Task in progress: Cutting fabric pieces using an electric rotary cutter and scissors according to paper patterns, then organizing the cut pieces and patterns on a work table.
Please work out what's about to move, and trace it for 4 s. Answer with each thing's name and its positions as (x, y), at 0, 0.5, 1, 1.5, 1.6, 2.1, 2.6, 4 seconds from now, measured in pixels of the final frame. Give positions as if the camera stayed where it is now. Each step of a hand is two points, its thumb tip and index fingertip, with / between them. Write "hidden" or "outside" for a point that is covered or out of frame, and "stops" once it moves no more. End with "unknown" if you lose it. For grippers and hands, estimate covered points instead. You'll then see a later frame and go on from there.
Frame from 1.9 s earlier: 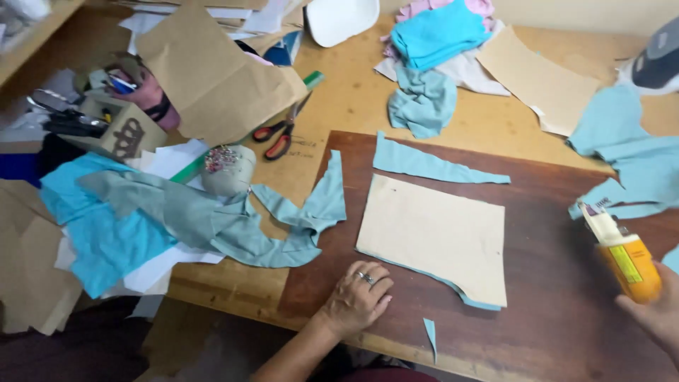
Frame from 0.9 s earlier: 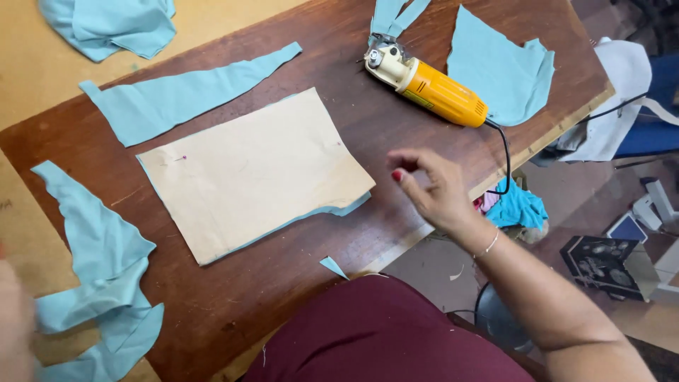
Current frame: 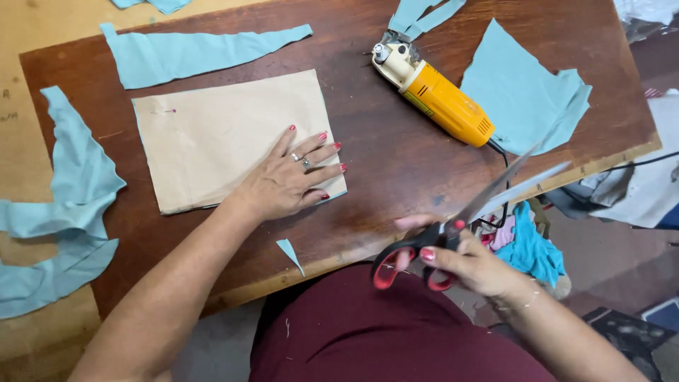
yellow electric rotary cutter: (437, 95) (437, 95) (437, 95) (437, 95) (437, 95) (437, 95) (427, 93) (428, 150)
red and black scissors: (454, 227) (431, 205) (413, 185) (414, 182) (415, 173) (254, 107) stops
left hand: (325, 193)/(344, 167) (321, 196)/(343, 174) (316, 197)/(339, 173) (317, 196)/(340, 173) (316, 196)/(337, 175) (321, 196)/(324, 186) (309, 190)/(318, 189) (309, 194)/(308, 177)
right hand: (422, 257)/(397, 225) (459, 220)/(441, 182) (457, 201)/(435, 169) (458, 198)/(437, 166) (461, 185)/(439, 159) (298, 115)/(286, 102) (426, 143)/(457, 82) (466, 179)/(440, 156)

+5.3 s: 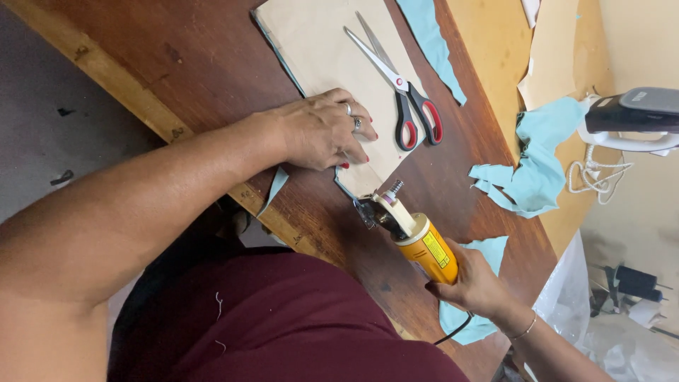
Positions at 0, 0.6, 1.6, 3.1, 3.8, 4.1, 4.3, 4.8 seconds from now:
yellow electric rotary cutter: (420, 242) (417, 235) (404, 218) (464, 243) (461, 241) (447, 239) (443, 244) (453, 247)
left hand: (353, 162)/(357, 171) (352, 163)/(353, 172) (337, 145)/(348, 166) (359, 173)/(354, 183) (345, 165)/(356, 175) (355, 178)/(352, 187) (366, 179)/(359, 192) (335, 139)/(348, 132)
right hand: (427, 288)/(422, 257) (424, 280)/(421, 252) (409, 264)/(407, 233) (452, 279)/(462, 253) (448, 278)/(473, 249) (433, 273)/(469, 247) (433, 281)/(467, 248) (407, 138)/(425, 125)

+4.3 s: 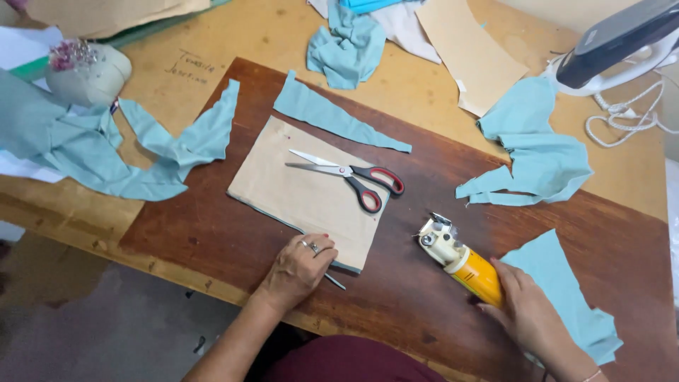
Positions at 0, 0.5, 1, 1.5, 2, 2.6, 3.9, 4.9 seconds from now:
red and black scissors: (345, 171) (341, 169) (366, 166) (407, 137) (416, 138) stops
tan paper pattern with curved notch: (310, 193) (310, 193) (306, 183) (298, 182) (293, 194) stops
left hand: (328, 250)/(330, 261) (307, 231)/(314, 222) (289, 213)/(302, 212) (293, 223)/(301, 217) (268, 185)/(264, 161) (252, 171)/(253, 156) (167, 191)/(177, 190) (25, 199)/(49, 204)
right hand: (479, 306)/(492, 259) (362, 200)/(369, 185) (389, 150)/(384, 137) (394, 162)/(398, 149) (373, 224)/(379, 224) (322, 190)/(330, 187) (277, 140)/(275, 141) (187, 117)/(191, 108)

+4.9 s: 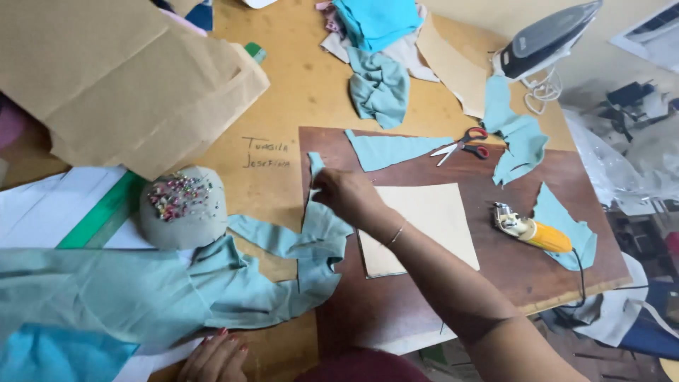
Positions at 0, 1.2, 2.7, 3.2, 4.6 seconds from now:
tan paper pattern with curved notch: (419, 228) (415, 287) (327, 153) (325, 160) (325, 160)
left hand: (233, 358)/(247, 349) (392, 326)/(407, 302) (356, 200)/(355, 183) (388, 272)/(388, 271) (378, 287)/(383, 273)
right hand: (316, 197)/(317, 187) (378, 180)/(380, 177) (412, 223)/(406, 223) (401, 211)/(397, 210) (391, 251)/(411, 207)

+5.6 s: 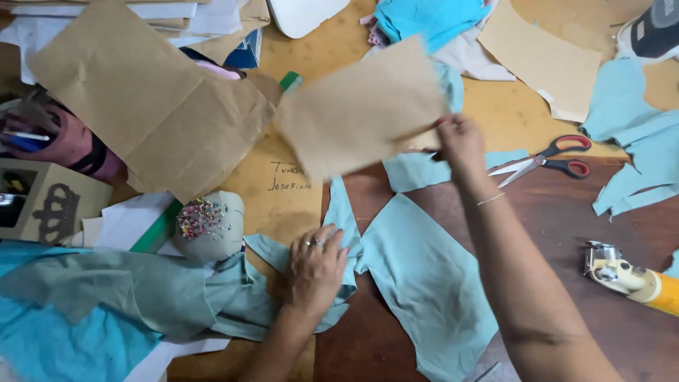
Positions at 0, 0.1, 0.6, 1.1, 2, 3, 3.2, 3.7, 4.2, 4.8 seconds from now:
tan paper pattern with curved notch: (361, 108) (446, 43) (414, 81) (324, 136) stops
crumpled light blue fabric piece: (451, 85) (451, 85) (451, 85) (432, 97) (461, 156) (467, 84) (527, 231) outside outside outside
left hand: (346, 248)/(341, 231) (368, 258)/(357, 241) (384, 260)/(380, 238) (361, 259)/(346, 237) (346, 256)/(369, 211) (388, 322)/(378, 267) (430, 260)/(369, 182) (564, 309)/(501, 303) outside outside
right hand: (441, 123)/(437, 123) (493, 99)/(493, 103) (452, 131)/(448, 135) (433, 119)/(468, 111) (472, 134)/(449, 147) (478, 84)/(480, 55) (525, 160)/(509, 148) (668, 340)/(629, 247) outside outside

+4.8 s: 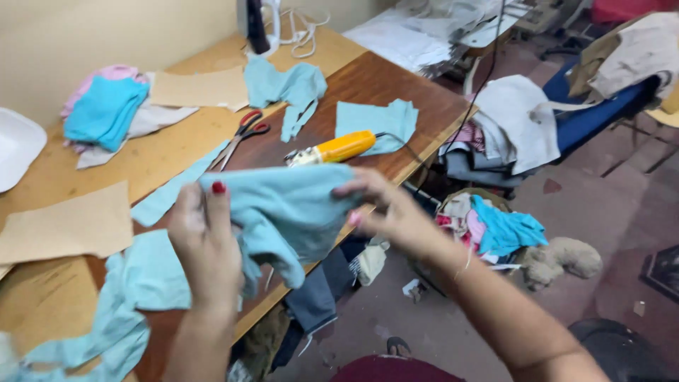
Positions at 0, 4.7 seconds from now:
crumpled light blue fabric piece: (281, 218) (304, 235)
wide pointed light blue fabric scrap: (378, 122) (313, 45)
left hand: (217, 190)/(224, 214) (302, 244)/(287, 240)
right hand: (346, 220)/(333, 190) (322, 53)/(320, 36)

